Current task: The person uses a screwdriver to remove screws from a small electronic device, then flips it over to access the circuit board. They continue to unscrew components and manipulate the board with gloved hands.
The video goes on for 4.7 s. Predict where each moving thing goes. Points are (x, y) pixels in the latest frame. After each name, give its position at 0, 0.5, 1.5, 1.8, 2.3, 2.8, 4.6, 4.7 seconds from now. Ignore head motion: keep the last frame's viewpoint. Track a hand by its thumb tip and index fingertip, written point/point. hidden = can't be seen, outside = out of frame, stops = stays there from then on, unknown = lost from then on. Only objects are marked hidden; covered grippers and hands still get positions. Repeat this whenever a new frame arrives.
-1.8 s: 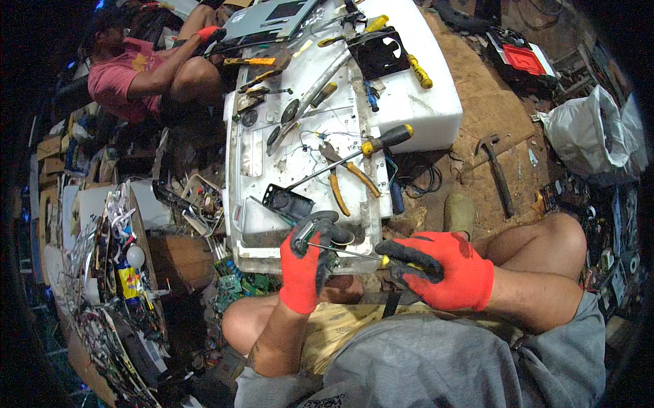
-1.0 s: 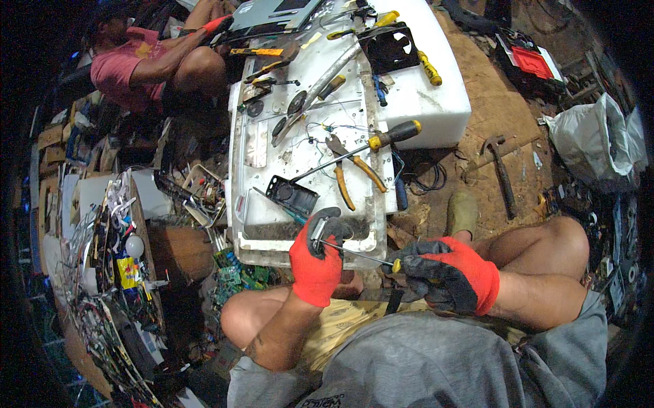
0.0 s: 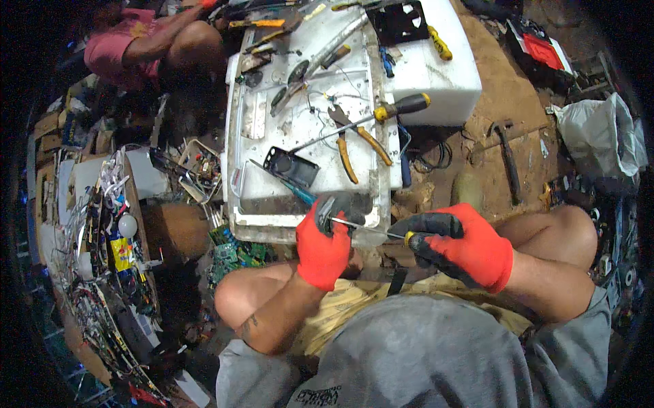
small green circuit board: (325, 215) (329, 210) (326, 204) (329, 204) (326, 202) (327, 203) (268, 139) (265, 135)
small yellow and black screwdriver: (405, 239) (397, 236) (398, 218) (394, 218) (403, 216) (401, 212) (408, 121) (400, 114)
left hand: (340, 212)/(337, 200) (342, 206)/(342, 192) (338, 198)/(338, 186) (339, 198)/(339, 188) (339, 194)/(339, 185) (337, 195)/(341, 186) (295, 132)/(303, 114) (283, 124)/(292, 108)
right hand: (420, 249)/(406, 232) (420, 261)/(408, 224) (419, 253)/(406, 216) (419, 246)/(407, 217) (421, 241)/(416, 207) (421, 239)/(409, 212) (449, 170)/(435, 111) (437, 155)/(420, 95)

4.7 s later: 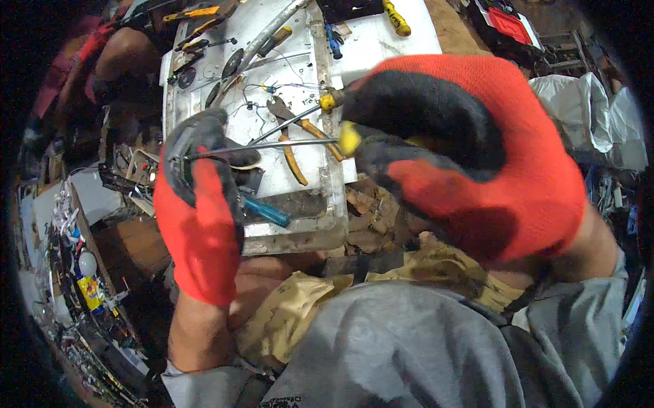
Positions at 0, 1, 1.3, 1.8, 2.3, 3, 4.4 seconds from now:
small green circuit board: (184, 168) (163, 134) (176, 147) (196, 134) (198, 140) (210, 136) (237, 130)
small yellow and black screwdriver: (342, 140) (287, 100) (281, 119) (306, 104) (293, 122) (294, 114) (302, 116)
left hand: (201, 153)/(212, 125) (178, 120)/(190, 100) (192, 133)/(198, 122) (212, 123)/(214, 113) (213, 133)/(212, 115) (228, 126)/(222, 114) (252, 132)/(245, 121)
right hand: (398, 199)/(372, 105) (322, 90)/(312, 70) (319, 114)/(304, 79) (331, 104)/(355, 106) (325, 126)/(347, 109) (326, 120)/(324, 109) (320, 119)/(316, 100)

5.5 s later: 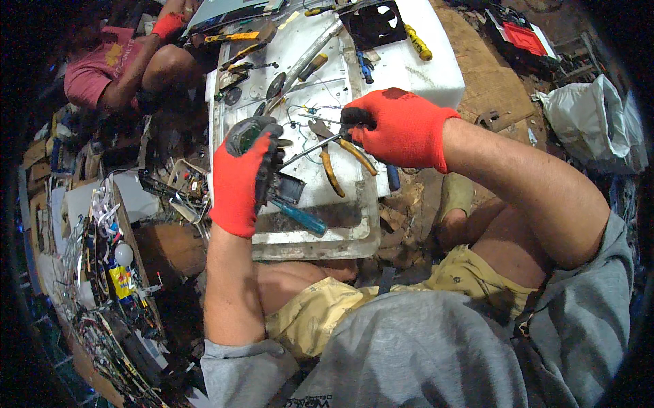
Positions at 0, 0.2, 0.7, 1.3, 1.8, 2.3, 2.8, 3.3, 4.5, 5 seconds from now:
small green circuit board: (248, 141) (272, 156) (232, 166) (219, 184) (214, 189) (223, 195) (245, 196) (246, 194) (264, 183) (258, 180)
small yellow and black screwdriver: (338, 122) (329, 131) (313, 123) (330, 177) (328, 184) (338, 195) (355, 201) (338, 193) (359, 171) (351, 167)
left hand: (271, 133)/(273, 126) (281, 137)/(285, 130) (232, 131)/(239, 121) (238, 160)/(233, 140) (229, 159)/(230, 148) (246, 165)/(235, 153) (269, 178)/(256, 159) (275, 178)/(261, 160) (287, 172)/(277, 157) (282, 168)/(270, 153)
right hand: (355, 132)/(349, 119) (341, 148)/(336, 131) (354, 140)/(332, 126) (407, 207)/(347, 153) (400, 208)/(343, 163) (364, 204)/(344, 197) (383, 200)/(360, 197) (408, 242)/(359, 203) (394, 212)/(376, 172) (383, 200)/(368, 163)

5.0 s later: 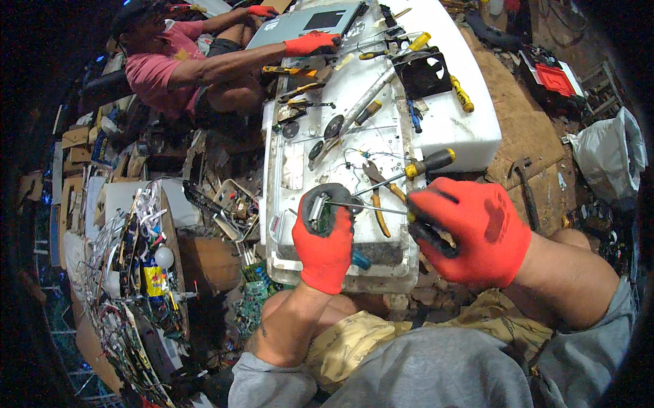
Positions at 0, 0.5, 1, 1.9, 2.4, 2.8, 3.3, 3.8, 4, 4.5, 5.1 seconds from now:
small green circuit board: (322, 214) (325, 213) (325, 214) (327, 211) (332, 210) (336, 209) (340, 207) (346, 207) (351, 206) (363, 207) (358, 207)
small yellow and black screwdriver: (407, 214) (406, 215) (408, 210) (406, 206) (410, 201) (420, 196) (416, 196) (411, 192) (408, 196) (413, 203) (399, 204)
left hand: (343, 207)/(335, 192) (345, 206)/(335, 192) (346, 208)/(337, 193) (354, 201)/(340, 187) (357, 203)/(344, 188) (357, 206)/(347, 188) (363, 204)/(350, 188) (363, 204)/(353, 186) (366, 207)/(356, 187) (374, 209)/(363, 186) (370, 208)/(368, 187)
right hand: (429, 243)/(421, 213) (434, 242)/(425, 216) (430, 231)/(430, 204) (425, 224)/(417, 191) (430, 210)/(421, 186) (436, 186)/(440, 186) (435, 195)/(434, 186) (427, 206)/(417, 185) (422, 206)/(419, 196) (426, 206)/(427, 196) (412, 210)/(410, 202)

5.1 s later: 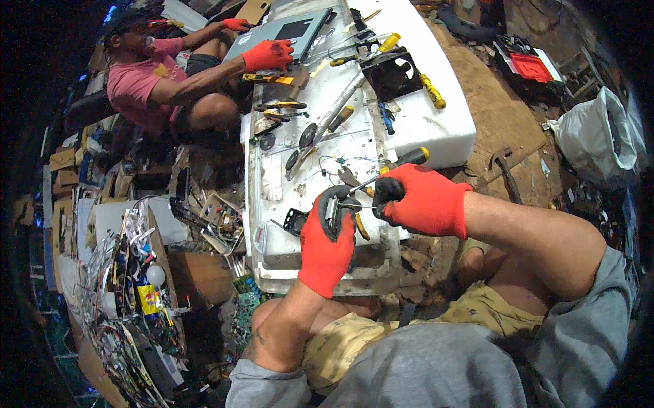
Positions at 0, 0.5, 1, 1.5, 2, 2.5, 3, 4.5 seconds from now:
small green circuit board: (334, 213) (338, 215) (337, 214) (341, 212) (352, 216) (341, 231) (324, 230) (329, 232)
small yellow and black screwdriver: (373, 207) (375, 205) (370, 202) (373, 198) (372, 202) hidden hidden (362, 258)
left hand: (346, 213)/(342, 193) (349, 216)/(346, 195) (350, 218)/(346, 196) (359, 220)/(352, 195) (367, 226)/(362, 200) (343, 210)/(346, 200) (275, 190)/(323, 189) (275, 198)/(317, 188)
right hand: (386, 211)/(385, 204) (388, 212)/(382, 195) (387, 209)/(378, 195) (365, 212)/(362, 194) (363, 222)/(368, 203) (361, 172)/(358, 164) (366, 230)/(344, 186) (367, 274)/(346, 235)

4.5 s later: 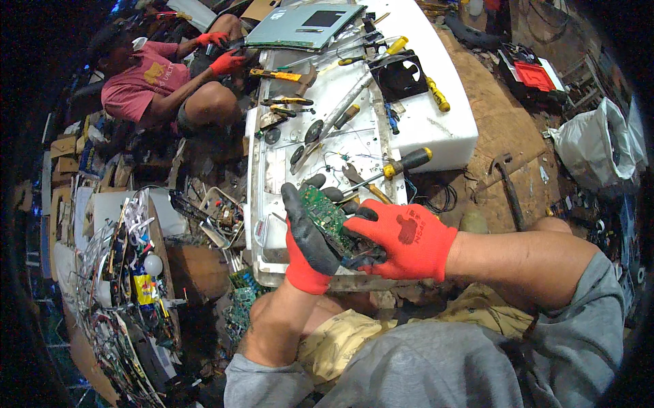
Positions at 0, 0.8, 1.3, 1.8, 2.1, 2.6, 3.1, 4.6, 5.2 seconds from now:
small green circuit board: (333, 224) (337, 222) (342, 227) (292, 204) (231, 199) (213, 212) (243, 207) (271, 227) (272, 228)
small yellow and black screwdriver: (364, 252) (364, 228) (364, 211) (357, 218) (353, 221) (349, 225) stops
screwdriver with worn dark and yellow handle: (340, 123) (340, 123) (340, 123) (340, 123) (340, 123) (340, 123) (346, 124) (368, 190) (363, 201)
left hand: (281, 188)/(321, 181) (294, 183)/(349, 174) (301, 188)/(358, 189) (247, 178)/(291, 165) (180, 190)/(219, 164) (162, 214)/(194, 180) (197, 193)/(235, 165) (226, 188)/(288, 175) (233, 187)/(284, 171)
right hand: (369, 267)/(349, 227) (366, 226)/(355, 178) (366, 229)/(351, 180) (373, 203)/(378, 193) (378, 210)/(381, 213) (325, 174)/(329, 155) (361, 128)/(348, 112) (408, 218)/(377, 186) (406, 232)/(373, 199)

